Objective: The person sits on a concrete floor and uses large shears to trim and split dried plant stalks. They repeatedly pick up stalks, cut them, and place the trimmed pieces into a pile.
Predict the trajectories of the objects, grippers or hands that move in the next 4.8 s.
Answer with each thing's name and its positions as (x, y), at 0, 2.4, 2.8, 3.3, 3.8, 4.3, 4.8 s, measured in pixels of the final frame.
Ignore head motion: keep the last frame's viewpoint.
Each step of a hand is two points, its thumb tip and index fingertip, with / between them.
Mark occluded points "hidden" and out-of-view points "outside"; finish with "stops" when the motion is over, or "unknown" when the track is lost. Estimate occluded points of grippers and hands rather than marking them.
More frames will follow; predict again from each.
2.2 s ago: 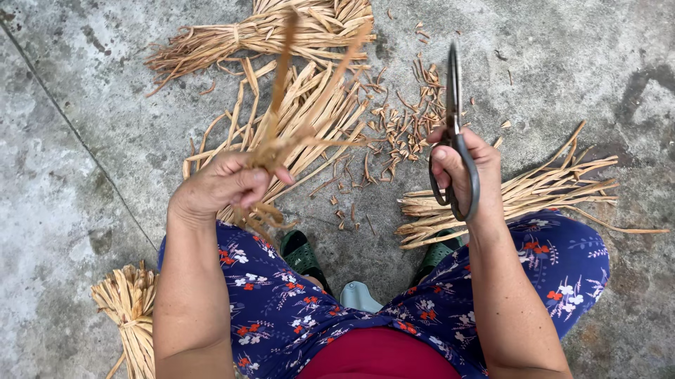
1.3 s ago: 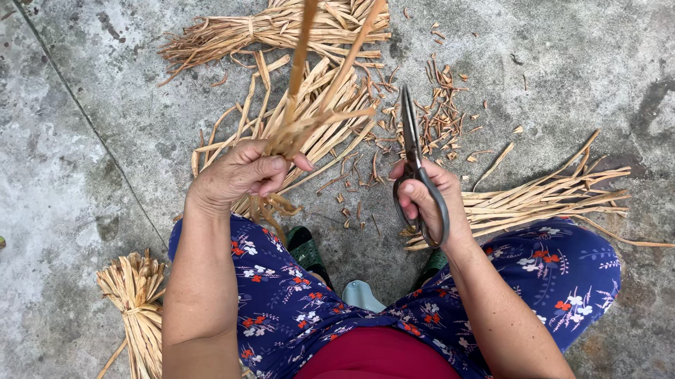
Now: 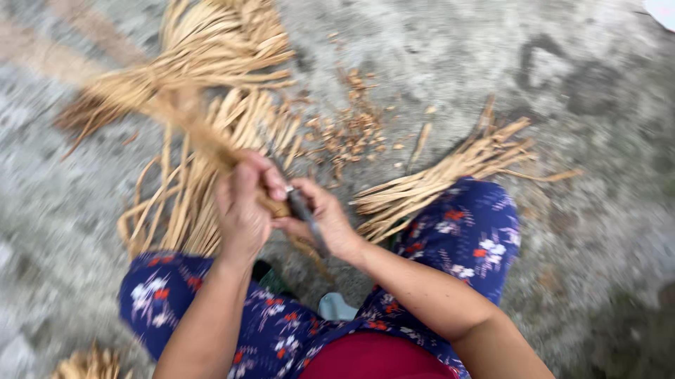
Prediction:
large dark metal shears: (296, 200) (529, 172) (498, 159) (467, 121) (411, 94) (345, 139) (310, 181)
small bunch of dried stalks: hidden hidden (222, 171) (216, 167) (189, 124) (317, 134) (276, 158)
left hand: (246, 165)/(267, 173) (256, 195)/(228, 178) (234, 193)/(222, 185) (226, 180)/(214, 172) (199, 126)/(199, 128) (326, 203)/(320, 188) (222, 86)/(249, 69)
right hand: (270, 228)/(277, 191) (562, 168)/(546, 168) (522, 144)/(509, 145) (487, 103)/(472, 105) (410, 93)/(401, 88) (303, 138)/(321, 96) (270, 194)/(265, 155)

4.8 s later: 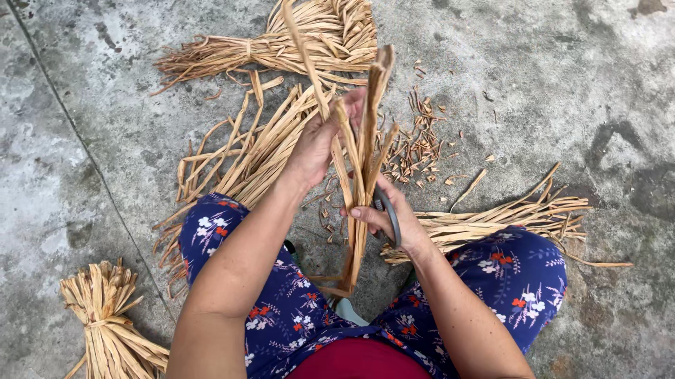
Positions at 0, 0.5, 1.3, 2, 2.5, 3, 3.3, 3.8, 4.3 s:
large dark metal shears: (386, 208) (399, 195) (489, 115) (467, 129) (477, 112) (459, 118) (445, 127) (433, 128) (470, 129)
small bunch of dried stalks: (361, 179) (382, 177) (387, 179) (390, 171) (397, 181) (399, 176) (384, 177) (369, 174) (371, 169)
left hand: (344, 111)/(362, 100) (390, 178)/(384, 148) (390, 195)/(408, 182) (399, 179)/(407, 161) (400, 190)/(408, 164) (407, 200)/(396, 151) (392, 176)/(400, 163) (384, 174)/(388, 170) (393, 176)/(396, 166)
right hand: (351, 210)/(353, 174) (369, 191)/(386, 156) (446, 133)/(477, 103) (426, 142)/(459, 119) (440, 129)/(469, 109) (419, 139)/(447, 117) (411, 147)/(428, 125) (410, 153)/(425, 125) (419, 146)/(444, 116)

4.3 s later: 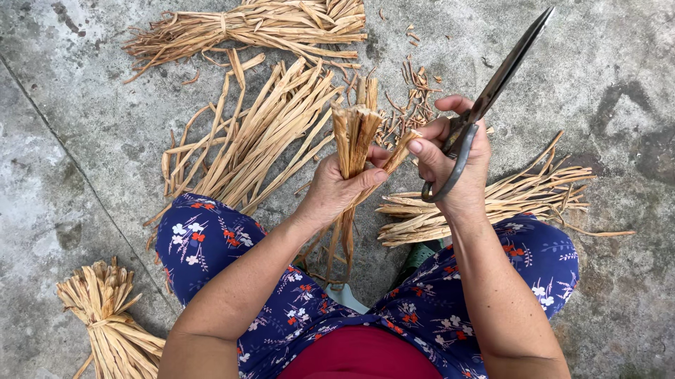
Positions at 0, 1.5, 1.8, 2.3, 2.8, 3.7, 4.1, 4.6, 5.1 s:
large dark metal shears: (470, 118) (375, 158) (404, 138) (413, 137) (434, 120) (436, 122) (405, 135) (372, 151) (377, 155)
small bunch of dried stalks: (355, 168) (331, 157) (337, 159) (373, 164) (354, 161) (356, 160) (332, 143) (326, 142) (328, 139)
left hand: (382, 175)/(384, 162) (351, 146)/(353, 143) (356, 148)/(361, 144) (394, 173)/(391, 145) (379, 162)/(376, 156) (381, 168)/(386, 155) (353, 139)/(359, 129) (345, 133)/(350, 127) (347, 132)/(353, 132)
right hand: (410, 141)/(439, 102) (349, 176)/(365, 149) (372, 151)/(387, 135) (378, 153)/(404, 120) (393, 146)/(413, 114) (388, 152)/(412, 116) (369, 159)/(394, 116) (341, 178)/(370, 134) (347, 174)/(364, 144)

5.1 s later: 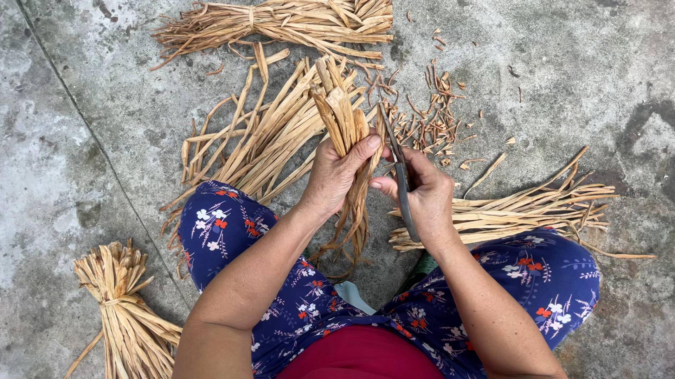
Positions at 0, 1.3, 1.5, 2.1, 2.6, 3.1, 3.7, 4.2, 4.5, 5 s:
large dark metal shears: (401, 166) (461, 129) (452, 128) (446, 134) (471, 133) (458, 133) (451, 134) (396, 159) (394, 162) (441, 134)
small bunch of dried stalks: (353, 147) (377, 168) (372, 167) (392, 168) (364, 159) (371, 162) (371, 162) (355, 156) (355, 155) (364, 168)
left hand: (373, 142)/(379, 141) (392, 161)/(405, 139) (393, 161)/(400, 151) (416, 176)/(403, 146) (374, 140)/(377, 129) (401, 172)/(396, 153) (390, 155)/(394, 149) (369, 142)/(372, 136) (371, 141)/(372, 137) (384, 157)/(386, 156)
right hand: (370, 183)/(388, 154) (415, 154)/(430, 125) (409, 155)/(426, 125) (406, 155)/(431, 126) (426, 158)/(444, 128) (407, 158)/(436, 123) (407, 155)/(431, 120) (366, 185)/(398, 141) (364, 180)/(389, 151) (409, 161)/(431, 120)

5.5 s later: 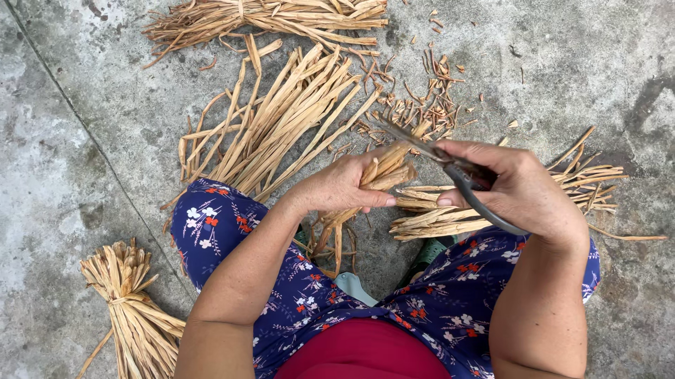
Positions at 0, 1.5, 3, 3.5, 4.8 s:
large dark metal shears: (448, 165) (520, 96) (471, 131) (461, 142) (494, 121)
small bunch of dried stalks: (374, 179) (418, 130) (252, 62) (299, 90) (320, 127)
left hand: (395, 202)/(399, 159) (419, 179)/(422, 166) (266, 52)/(299, 61) (308, 104)/(318, 105) (316, 149)/(318, 138)
right hand: (444, 202)/(444, 144) (459, 103)/(499, 82) (441, 145)/(459, 118) (432, 157)/(446, 119) (460, 138)/(476, 108)

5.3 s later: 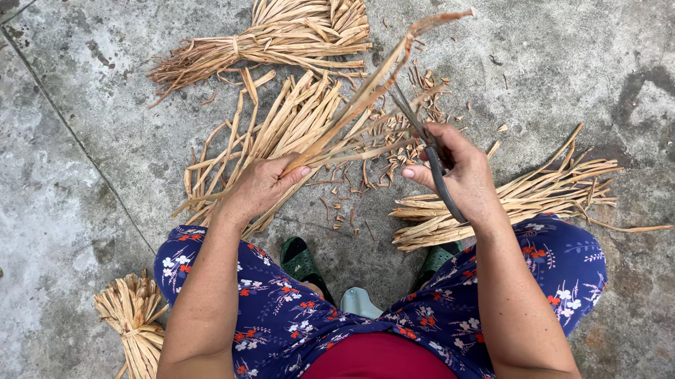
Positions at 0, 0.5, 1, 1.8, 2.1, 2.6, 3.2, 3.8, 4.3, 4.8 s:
large dark metal shears: (429, 149) (467, 123) (450, 129) hidden hidden hidden (622, 181) (648, 219) (596, 196) (552, 175)
small bunch of dried stalks: (308, 156) (310, 151) (316, 180) (299, 213) (324, 192) (366, 156) (461, 166) (495, 205) (483, 210) (483, 210)
left hand: (307, 172)/(305, 162) (302, 171)/(301, 161) (314, 194)/(311, 186) (286, 128)/(270, 101) unknown
right hand: (402, 174)/(421, 132) (435, 137)/(449, 120) (426, 152)/(434, 129) (287, 178)/(290, 161) unknown

